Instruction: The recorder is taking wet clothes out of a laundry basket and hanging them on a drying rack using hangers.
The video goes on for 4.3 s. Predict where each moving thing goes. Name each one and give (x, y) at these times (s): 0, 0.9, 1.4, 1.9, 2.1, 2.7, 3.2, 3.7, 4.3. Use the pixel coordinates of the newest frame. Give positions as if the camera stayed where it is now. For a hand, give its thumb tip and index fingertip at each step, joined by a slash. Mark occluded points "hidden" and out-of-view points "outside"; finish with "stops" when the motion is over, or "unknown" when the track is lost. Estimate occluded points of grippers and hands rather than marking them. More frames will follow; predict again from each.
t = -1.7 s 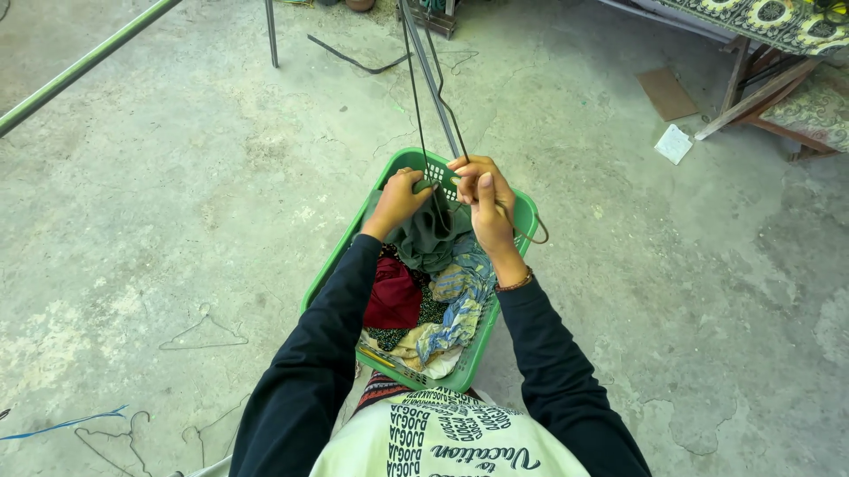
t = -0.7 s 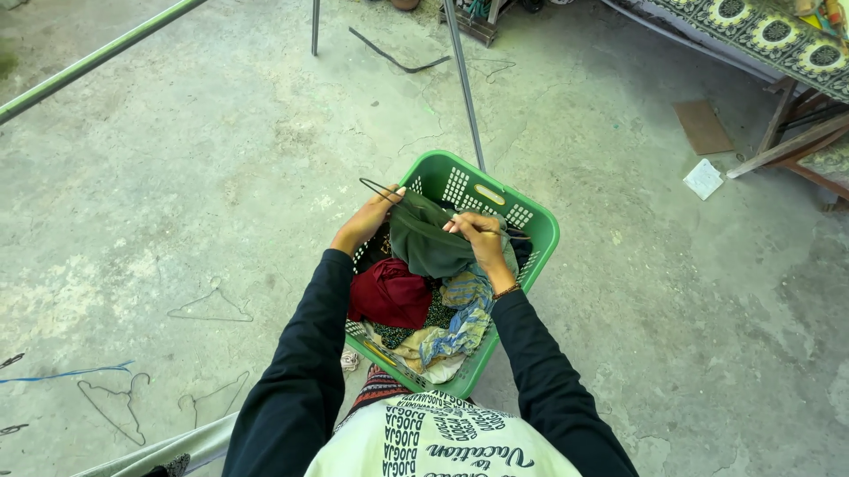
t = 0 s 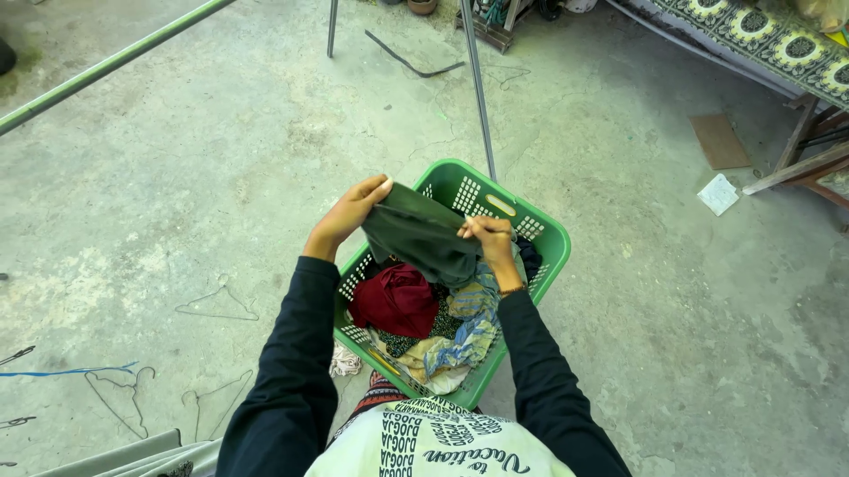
dark wire hanger: (454, 224) (455, 238) (463, 226) (442, 224) (455, 212) (430, 178) (270, 59) hidden hidden
dark green T-shirt: (418, 236) (441, 267) (453, 262) (449, 265) (440, 263) (422, 273) (321, 259) outside outside
left hand: (388, 186)/(391, 180) (429, 235)/(430, 221) (419, 229)/(423, 220) (382, 227)/(390, 216) (379, 216)/(380, 197) (393, 278)/(373, 242) (360, 256)/(342, 230) (118, 292)/(51, 297) (42, 310)/(8, 310)
right hand: (469, 216)/(466, 231) (449, 235)/(449, 241) (464, 232)/(461, 219) (510, 263)/(502, 250) (504, 263)/(499, 251) (526, 228)/(523, 217) (460, 148)/(464, 128) outside unknown

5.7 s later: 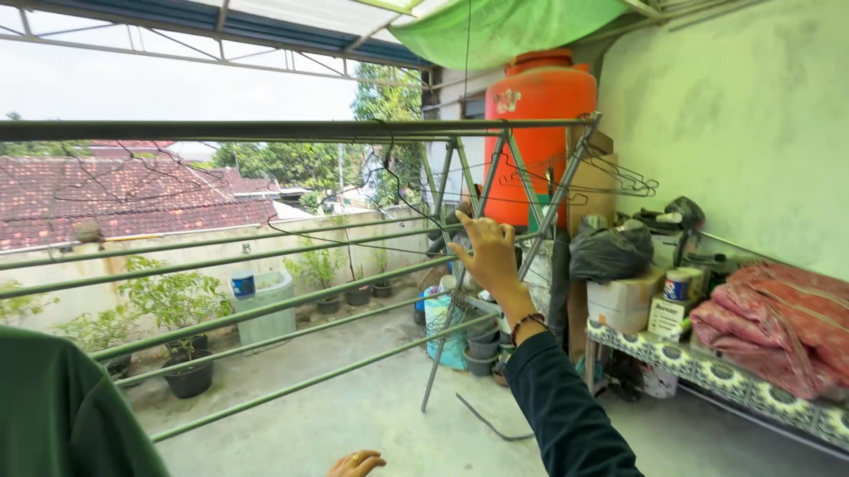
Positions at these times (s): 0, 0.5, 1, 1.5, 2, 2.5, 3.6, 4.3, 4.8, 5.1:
dark wire hanger: (391, 205) (389, 186) (435, 227) outside outside outside outside outside outside outside
right hand: (450, 244)/(460, 210) (460, 217)/(451, 207) (526, 278)/(520, 263) outside outside outside outside outside outside outside

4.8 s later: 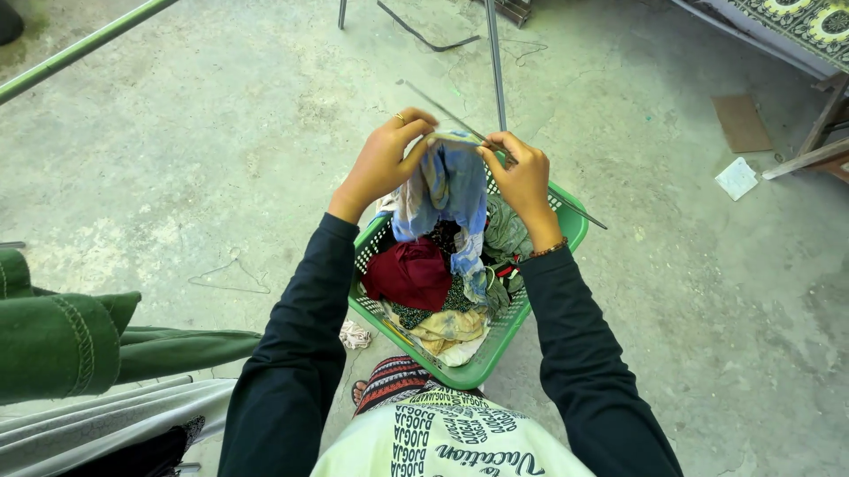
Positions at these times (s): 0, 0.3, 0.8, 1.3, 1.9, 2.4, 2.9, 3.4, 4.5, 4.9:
dark wire hanger: (501, 155) (516, 193) (518, 223) (501, 259) (470, 195) (512, 148) (556, 149) (595, 125) (442, 285) (421, 264)
blue and cream tie-dye top: (440, 192) (424, 247) (423, 255) (418, 258) (436, 226) (465, 206) (463, 205) (466, 177) (445, 250) (444, 241)
left hand: (429, 143)/(430, 137) (434, 200)/(426, 203) (402, 227)/(393, 226) (364, 251)/(363, 239) (456, 177)/(444, 170) (452, 235)/(452, 219) (442, 178)/(433, 160) (442, 150)/(443, 139) (392, 301)/(383, 284) (386, 298)/(381, 293)
right hand: (481, 147)/(488, 142) (501, 174)/(497, 178) (503, 205)/(497, 207) (467, 240)/(470, 242) (446, 208)/(459, 197) (515, 151)/(511, 144) (555, 156)/(559, 149) (560, 149)/(583, 127) (433, 291)/(434, 266) (403, 307)/(406, 283)

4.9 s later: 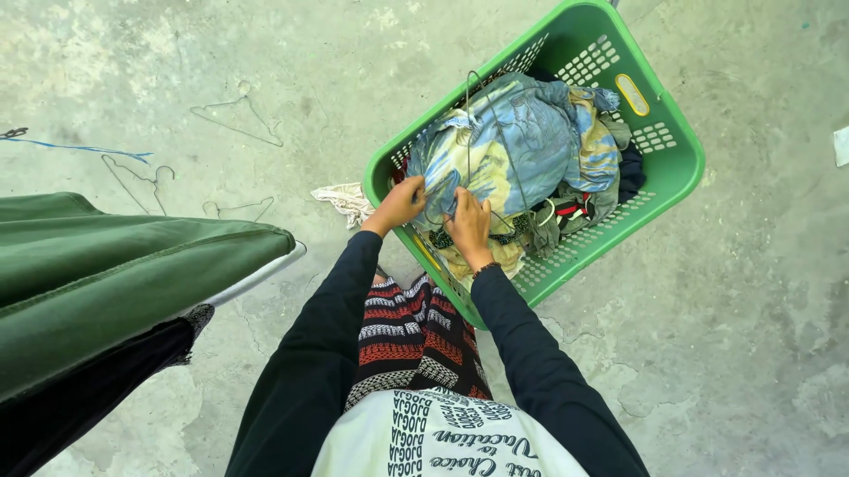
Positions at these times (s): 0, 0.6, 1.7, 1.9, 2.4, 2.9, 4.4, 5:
dark wire hanger: (478, 172) (556, 193) (654, 153) (727, 159) (816, 219) (583, 156) (546, 207) (611, 196)
blue and cream tie-dye top: (511, 148) (515, 154) (530, 158) (544, 157) (550, 150) (562, 128) (530, 145) (549, 175)
left hand: (425, 197)/(422, 191) (444, 143)/(444, 126) (493, 168)/(499, 154) (493, 106)/(496, 106) (551, 83)/(553, 90) (569, 6)/(581, 25) (531, 16)/(512, 22) (505, 143)/(517, 125)
right hand: (443, 215)/(455, 192) (550, 178)/(560, 168) (610, 175)/(631, 168) (664, 178)/(685, 173) (788, 263)/(741, 241) (608, 230)/(578, 220) (571, 231)/(541, 237) (637, 189)/(626, 191)

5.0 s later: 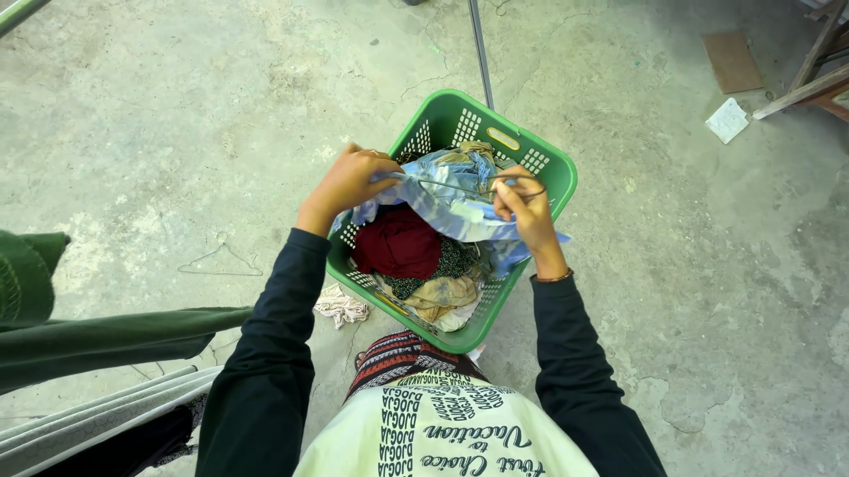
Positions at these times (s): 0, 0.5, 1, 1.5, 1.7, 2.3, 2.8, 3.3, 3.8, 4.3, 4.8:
dark wire hanger: (471, 189) (446, 166) (428, 163) (404, 17) outside hidden hidden hidden hidden hidden hidden
blue and cream tie-dye top: (444, 201) (436, 191) (425, 191) (412, 126) (403, 96) outside outside outside (284, 208) stops
left hand: (398, 188)/(403, 175) (377, 175)/(382, 166) (350, 175)/(353, 165) (288, 72)/(289, 56) outside (126, 23)/(106, 0) (147, 189)/(126, 164) (138, 193)/(105, 168) (240, 260)/(214, 241) (296, 348)/(282, 337) (341, 325)/(335, 319)
right hand: (500, 184)/(495, 189) (496, 189)/(502, 151) (504, 201)/(512, 189) (519, 108)/(514, 90) (539, 13)/outside outside unknown

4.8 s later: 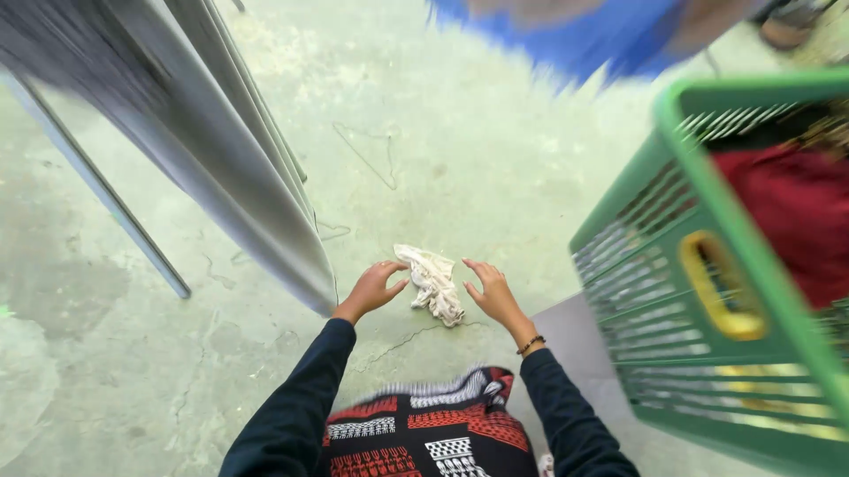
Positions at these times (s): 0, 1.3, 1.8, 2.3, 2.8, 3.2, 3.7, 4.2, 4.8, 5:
small off-white cloth: (432, 284) (447, 293) (558, 364) outside (689, 379) stops
maroon garment: (793, 212) (793, 212) (793, 212) (793, 212) (793, 212) (754, 238) (747, 231) outside hidden hidden
left hand: (407, 281)/(408, 267) (427, 292)/(430, 266) (557, 345)/(563, 323) outside (829, 289)/(824, 277) (678, 243)/(694, 208) (675, 249)/(693, 219) outside unknown
right hand: (464, 282)/(464, 257) (460, 288)/(457, 282) (720, 378)/(729, 361) outside outside (743, 284)/(775, 253) (764, 271)/(787, 260) outside outside outside

